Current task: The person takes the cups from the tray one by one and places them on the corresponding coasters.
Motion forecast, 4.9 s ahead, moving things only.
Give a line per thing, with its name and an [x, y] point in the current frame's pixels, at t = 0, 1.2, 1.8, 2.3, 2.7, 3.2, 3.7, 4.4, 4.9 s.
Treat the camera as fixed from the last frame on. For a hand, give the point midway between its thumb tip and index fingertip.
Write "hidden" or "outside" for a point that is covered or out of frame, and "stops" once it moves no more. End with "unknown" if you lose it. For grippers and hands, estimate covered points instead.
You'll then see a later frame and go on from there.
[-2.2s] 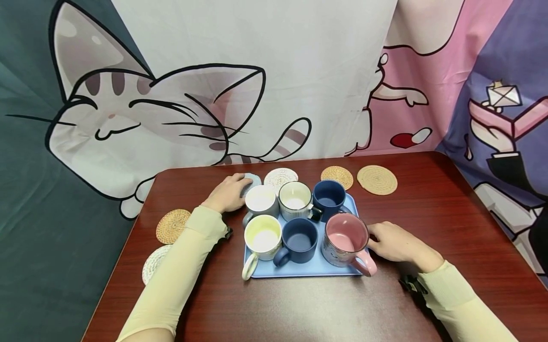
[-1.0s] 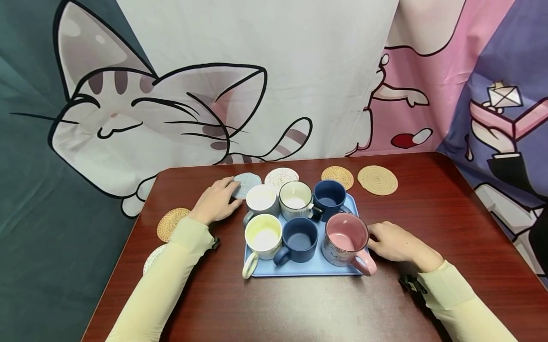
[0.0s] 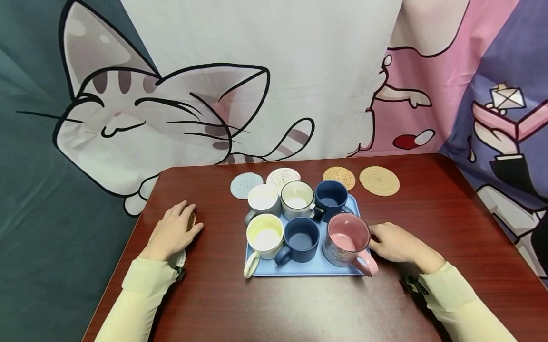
orange woven coaster: [177, 224] [186, 219] [198, 210] [209, 199] [212, 194] [213, 190] stops
left hand: [195, 215] [192, 219] [203, 210] [213, 198] [216, 194] [217, 188] stops

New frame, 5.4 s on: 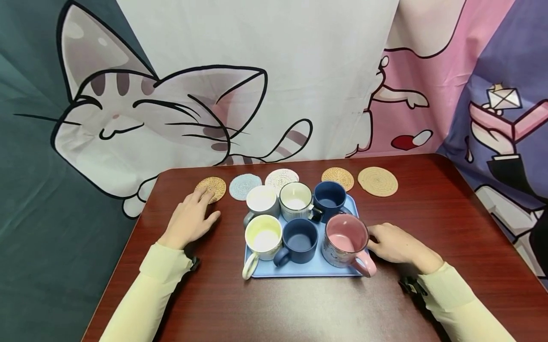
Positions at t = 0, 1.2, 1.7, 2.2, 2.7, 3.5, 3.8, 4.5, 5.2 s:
white speckled woven coaster: hidden [166, 262] [166, 262] [168, 260] [177, 252] [196, 234] [201, 227] [202, 223] [202, 222]
left hand: [214, 203] [181, 252] [176, 261] [176, 260] [182, 252] [200, 234] [205, 227] [207, 221] [207, 221]

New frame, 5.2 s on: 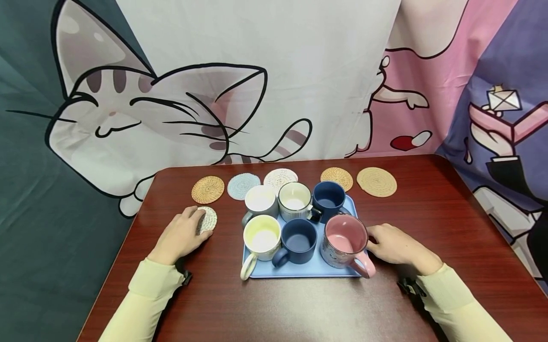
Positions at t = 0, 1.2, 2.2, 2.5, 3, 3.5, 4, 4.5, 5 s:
left hand: [205, 221] [219, 222] [240, 255] [243, 262] [250, 270] [242, 267] [234, 265] stops

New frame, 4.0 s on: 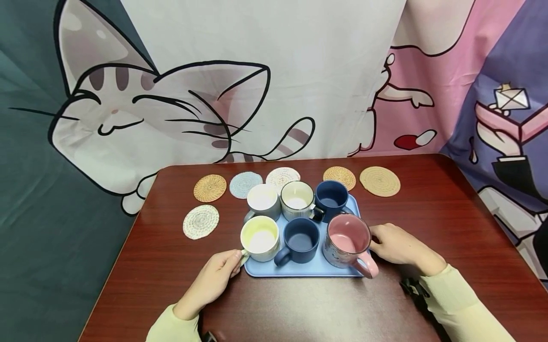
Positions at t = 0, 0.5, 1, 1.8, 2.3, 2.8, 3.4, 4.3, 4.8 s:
pale yellow mug: [260, 239] [259, 242] [259, 243] [259, 246] [248, 252] [239, 251] [220, 238] [205, 203] [204, 178]
left hand: [236, 264] [235, 266] [233, 264] [229, 265] [213, 262] [201, 259] [183, 252] [174, 218] [178, 192]

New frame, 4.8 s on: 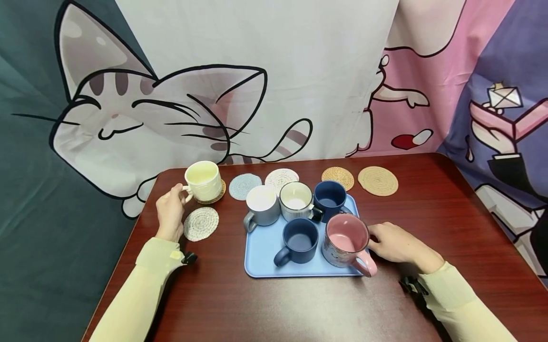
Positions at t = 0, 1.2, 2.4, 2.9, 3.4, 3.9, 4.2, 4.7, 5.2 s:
left hand: [178, 194] [182, 193] [182, 190] [229, 204] [247, 216] [251, 221] [251, 222] [248, 223] [244, 223]

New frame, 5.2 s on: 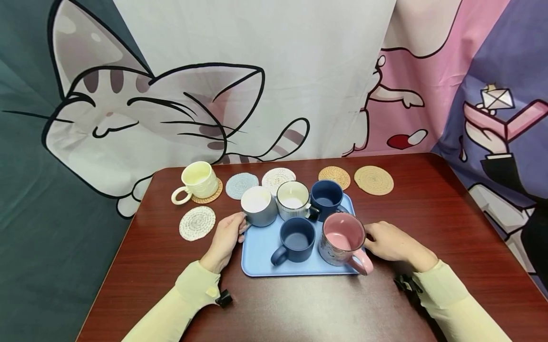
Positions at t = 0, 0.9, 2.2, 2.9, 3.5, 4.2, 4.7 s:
grey mug with white interior: [259, 206] [253, 202] [238, 175] stops
left hand: [241, 222] [232, 217] [225, 188] [226, 187] [227, 188] [224, 189] [219, 188]

